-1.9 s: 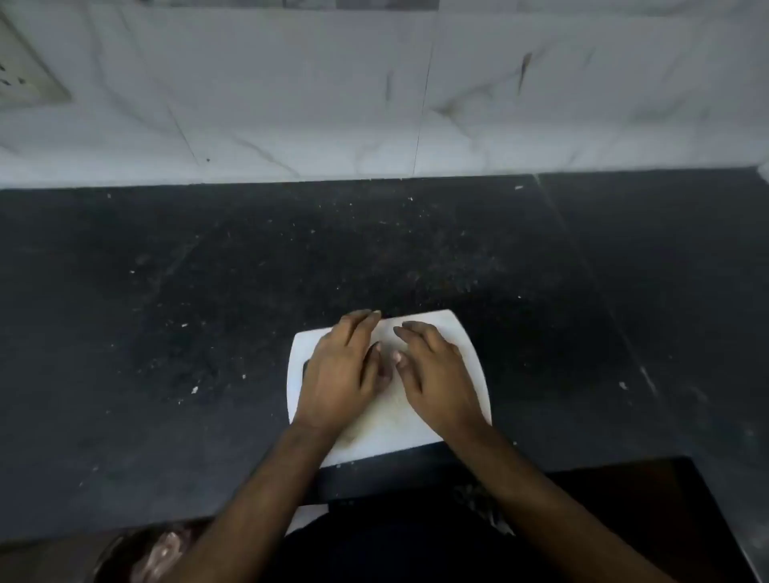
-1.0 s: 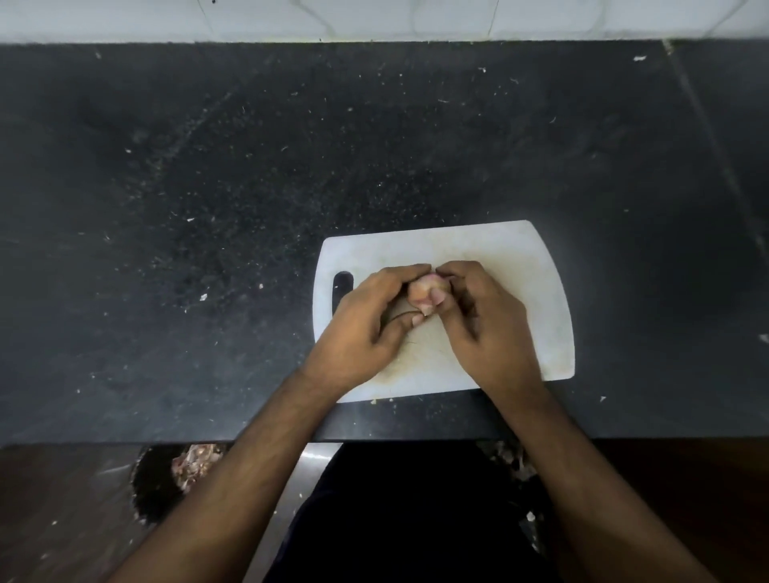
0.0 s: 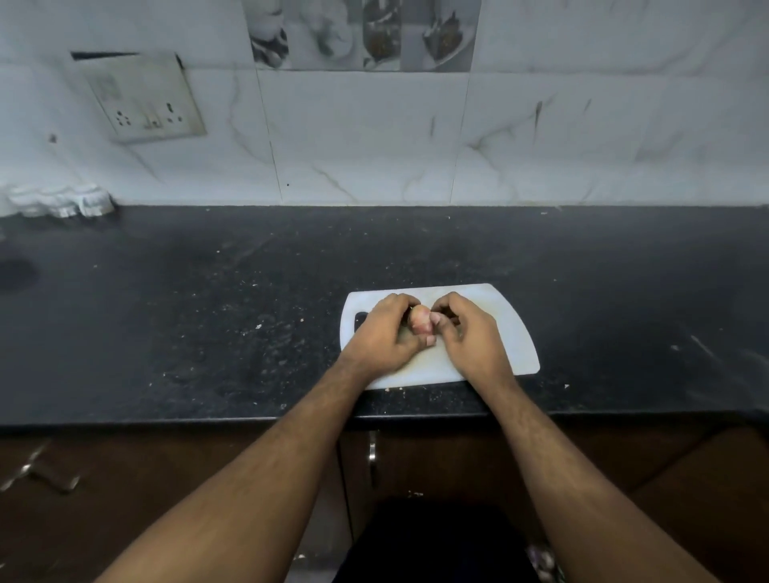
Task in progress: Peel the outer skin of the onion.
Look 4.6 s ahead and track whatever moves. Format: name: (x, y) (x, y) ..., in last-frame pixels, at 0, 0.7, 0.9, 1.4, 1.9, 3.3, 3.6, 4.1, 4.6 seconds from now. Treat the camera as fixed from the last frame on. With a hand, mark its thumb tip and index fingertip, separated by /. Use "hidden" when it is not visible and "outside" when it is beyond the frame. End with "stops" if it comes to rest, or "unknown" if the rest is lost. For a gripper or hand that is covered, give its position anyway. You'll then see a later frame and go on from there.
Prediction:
right hand: (436, 316)/(433, 316) (435, 312)/(431, 311) (435, 311)/(431, 310) (440, 309)/(435, 313) (451, 313)/(444, 318) (440, 310)/(439, 320) (451, 306)/(446, 318) (441, 309)/(444, 324) (460, 315)/(463, 324)

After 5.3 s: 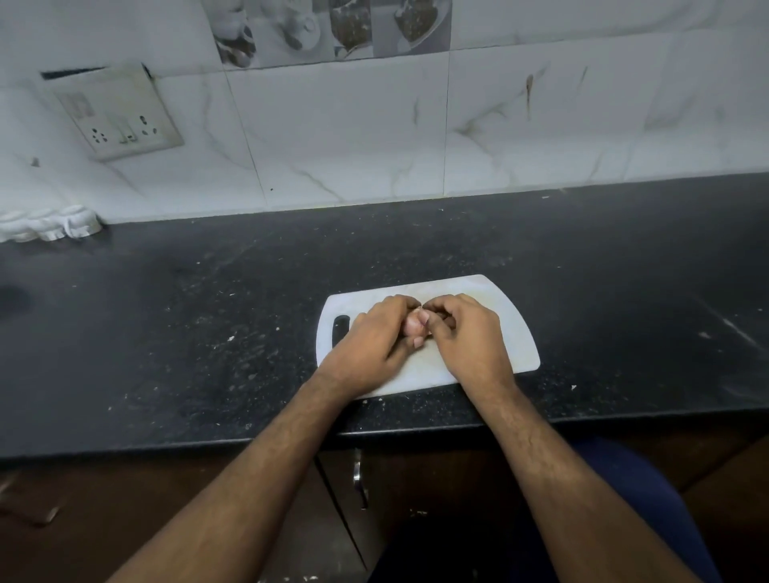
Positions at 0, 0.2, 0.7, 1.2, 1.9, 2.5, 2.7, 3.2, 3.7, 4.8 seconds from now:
left hand: (422, 335)/(415, 312) (422, 334)/(413, 311) (420, 334)/(410, 314) (420, 335)/(411, 314) (419, 339)/(411, 317) (409, 333)/(414, 306) (403, 327)/(420, 298) (410, 335)/(411, 296) (411, 334)/(404, 308) (408, 331)/(406, 309)
right hand: (429, 310)/(425, 308) (430, 311)/(423, 313) (431, 314)/(423, 315) (428, 312)/(423, 314) (426, 319)/(424, 320) (427, 314)/(427, 318) (428, 315)/(428, 318) (418, 326)/(416, 325) (415, 313)/(419, 313) (457, 307)/(451, 304)

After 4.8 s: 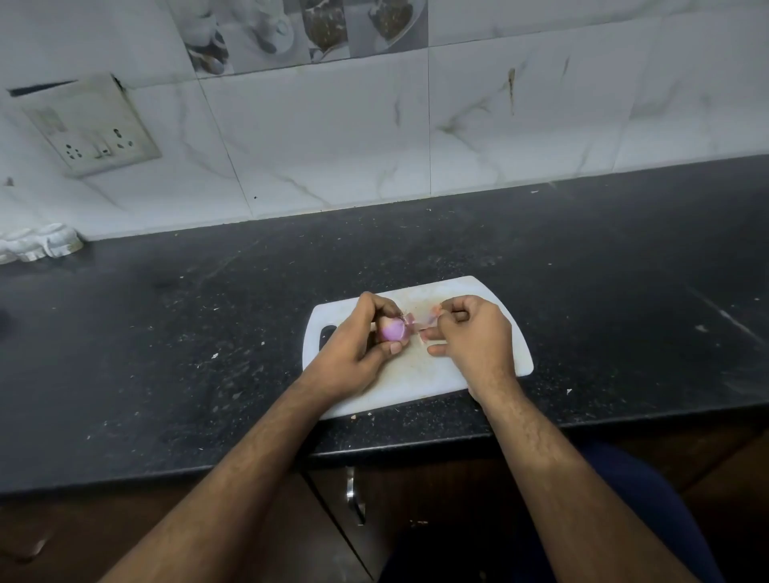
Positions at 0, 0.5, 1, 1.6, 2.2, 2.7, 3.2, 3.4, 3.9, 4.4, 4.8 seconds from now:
small red onion: (392, 328) (384, 327) (386, 330) (387, 329) (388, 327) (375, 322) (380, 323) (378, 321) (380, 322) stops
left hand: (397, 339)/(394, 317) (405, 343)/(382, 318) (399, 342)/(383, 320) (398, 339)/(382, 321) (401, 336)/(381, 319) (387, 330)/(371, 318) (386, 332)/(375, 319) (382, 323)/(381, 311) (382, 323)/(379, 307) (384, 325)/(385, 315) (381, 324)/(385, 315)
right hand: (447, 311)/(441, 308) (402, 318)/(400, 313) (398, 327)/(394, 321) (402, 325)/(409, 328) (407, 320)/(405, 329) (405, 311)/(410, 321) (424, 306)/(422, 313) (425, 300)/(424, 308) (432, 318)/(409, 300) (390, 316)/(391, 306) (400, 320)/(394, 314)

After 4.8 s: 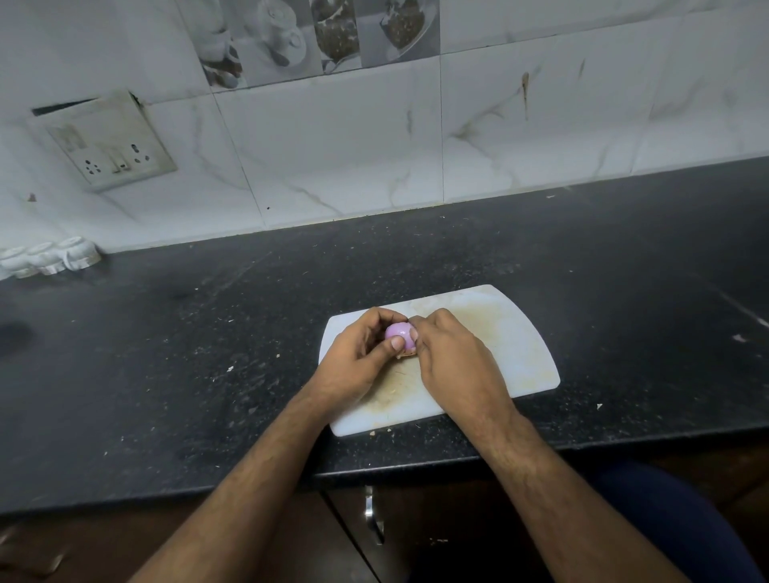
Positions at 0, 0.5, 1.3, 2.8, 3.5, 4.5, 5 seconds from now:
small red onion: (401, 338) (404, 339) (402, 345) (396, 335) (394, 336) (390, 333) (383, 324)
left hand: (398, 335)/(402, 326) (401, 337)/(404, 327) (412, 354)/(395, 316) (398, 331)/(394, 332) (394, 334)/(391, 332) (392, 333)/(388, 330) (371, 320)/(378, 316)
right hand: (418, 332)/(412, 325) (422, 333)/(418, 323) (423, 323)/(415, 333) (409, 328)/(406, 311) (403, 327)/(410, 327) (396, 323)/(404, 322) (418, 315)/(413, 313)

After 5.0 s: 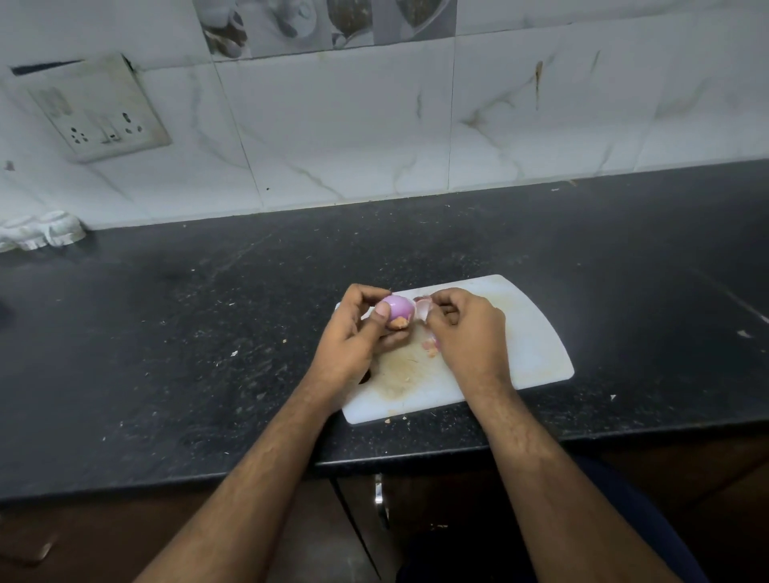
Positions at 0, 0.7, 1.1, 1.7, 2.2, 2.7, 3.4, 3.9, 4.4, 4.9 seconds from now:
small red onion: (396, 310) (389, 310) (391, 311) (394, 316) (393, 315) (388, 310) (388, 324) (415, 349) (407, 339) (414, 319)
left hand: (385, 306)/(391, 303) (394, 299)/(384, 295) (398, 301)/(389, 297) (399, 306)/(392, 301) (398, 308)/(394, 301) (378, 295)/(389, 303) (375, 323)/(387, 304) (424, 334)/(402, 316) (396, 315)/(393, 325) (394, 323)/(405, 308)
right hand: (433, 302)/(427, 300) (402, 298)/(388, 296) (413, 307)/(396, 297) (408, 308)/(404, 306) (403, 306)/(403, 307) (407, 304)/(404, 306) (433, 307)/(421, 315) (425, 298)/(418, 296) (423, 325)/(416, 296) (416, 321)/(416, 297)

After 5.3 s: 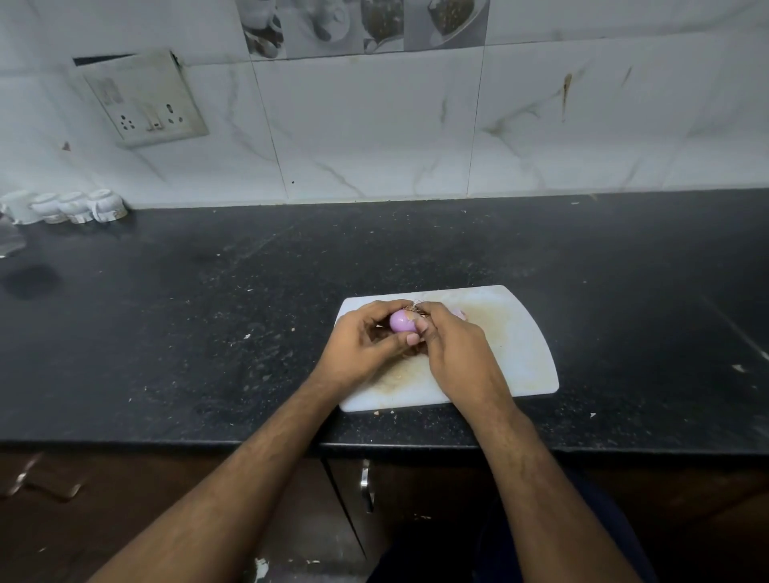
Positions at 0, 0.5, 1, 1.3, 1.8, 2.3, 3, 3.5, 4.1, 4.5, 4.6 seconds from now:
left hand: (414, 336)/(410, 306) (410, 333)/(410, 308) (414, 334)/(415, 309) (418, 328)/(415, 306) (396, 311)/(402, 297) (392, 322)/(401, 306) (391, 315)/(396, 312) (411, 322)/(410, 321) (400, 318)/(399, 300) (401, 315)/(406, 299) (401, 312)/(405, 297)
right hand: (418, 315)/(412, 313) (424, 327)/(423, 325) (429, 325)/(428, 325) (437, 320)/(437, 316) (465, 313)/(456, 310) (440, 326)/(416, 306) (415, 320)/(398, 299) (432, 310)/(419, 317) (435, 312)/(439, 291) (436, 312)/(430, 297) (434, 313)/(434, 303)

